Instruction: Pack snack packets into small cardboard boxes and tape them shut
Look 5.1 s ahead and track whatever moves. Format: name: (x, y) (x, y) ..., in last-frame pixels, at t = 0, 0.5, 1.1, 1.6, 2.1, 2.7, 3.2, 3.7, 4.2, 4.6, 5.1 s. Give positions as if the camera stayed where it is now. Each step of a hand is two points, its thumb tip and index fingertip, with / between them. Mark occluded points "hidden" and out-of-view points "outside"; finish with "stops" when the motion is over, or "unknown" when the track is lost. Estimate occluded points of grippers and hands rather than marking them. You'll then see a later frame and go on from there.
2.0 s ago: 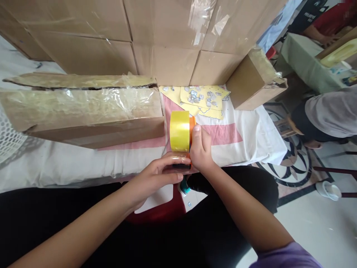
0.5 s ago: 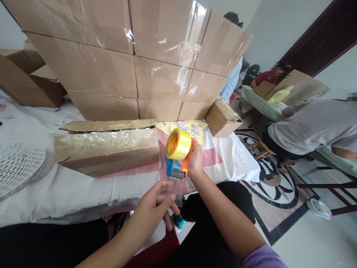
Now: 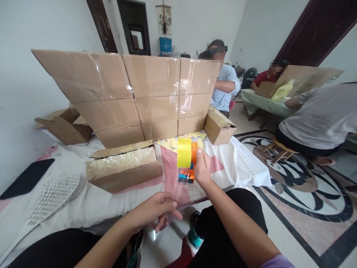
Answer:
orange and blue tape dispenser with yellow roll: (186, 159) (190, 163) (194, 169) (191, 175) (181, 177) (180, 175) (183, 166) (185, 165) (184, 161) (179, 170) (177, 171)
left hand: (181, 204)/(180, 206) (182, 161)/(175, 137) (187, 178)/(185, 140) (174, 180)/(173, 158) (168, 184)/(171, 184) (179, 190)/(184, 191) (183, 190)/(182, 183) (187, 195)/(184, 201) (183, 192)/(182, 201) (183, 196)/(184, 203) (184, 200)/(184, 207)

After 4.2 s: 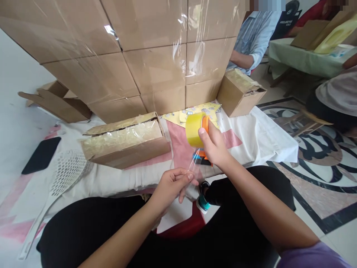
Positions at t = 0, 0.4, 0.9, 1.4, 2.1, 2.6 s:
orange and blue tape dispenser with yellow roll: (197, 136) (191, 147) (187, 148) (186, 147) (186, 147) (188, 155)
left hand: (196, 173)/(195, 181) (196, 175)/(196, 180) (196, 178)/(196, 183) (196, 179)/(197, 184) (190, 176)/(195, 180) (190, 181)/(195, 186)
right hand: (200, 125)/(197, 131) (195, 127)/(188, 133) (188, 137)/(184, 141) unknown

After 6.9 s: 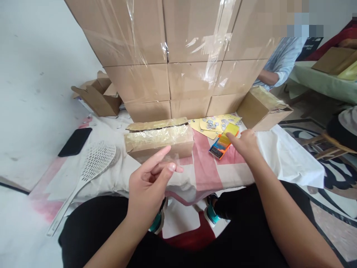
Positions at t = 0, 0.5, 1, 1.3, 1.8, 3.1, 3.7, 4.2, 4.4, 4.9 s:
strip of clear tape: (174, 162) (192, 170) (207, 120) (158, 123) (159, 129) (164, 129) hidden hidden hidden hidden
left hand: (175, 161)/(168, 144) (189, 176)/(194, 151) (160, 149)/(160, 141) (139, 141)/(139, 135) (123, 137)/(126, 128) (166, 151)/(169, 139) (164, 150)/(170, 140) (166, 149)/(170, 140) (166, 148)/(168, 140) (164, 149)/(167, 140)
right hand: (227, 134)/(237, 133) (196, 176)/(191, 174) (210, 124)/(210, 130) (159, 119)/(165, 124) (162, 124)/(164, 128) (165, 125)/(169, 129) (202, 123)/(207, 119) (230, 118)/(226, 118) (220, 119)/(215, 118) (211, 124)/(208, 120)

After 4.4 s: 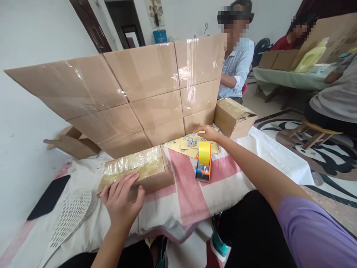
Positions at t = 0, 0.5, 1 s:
right hand: (198, 136)/(194, 136) (192, 142)/(188, 138) (193, 141)/(191, 139)

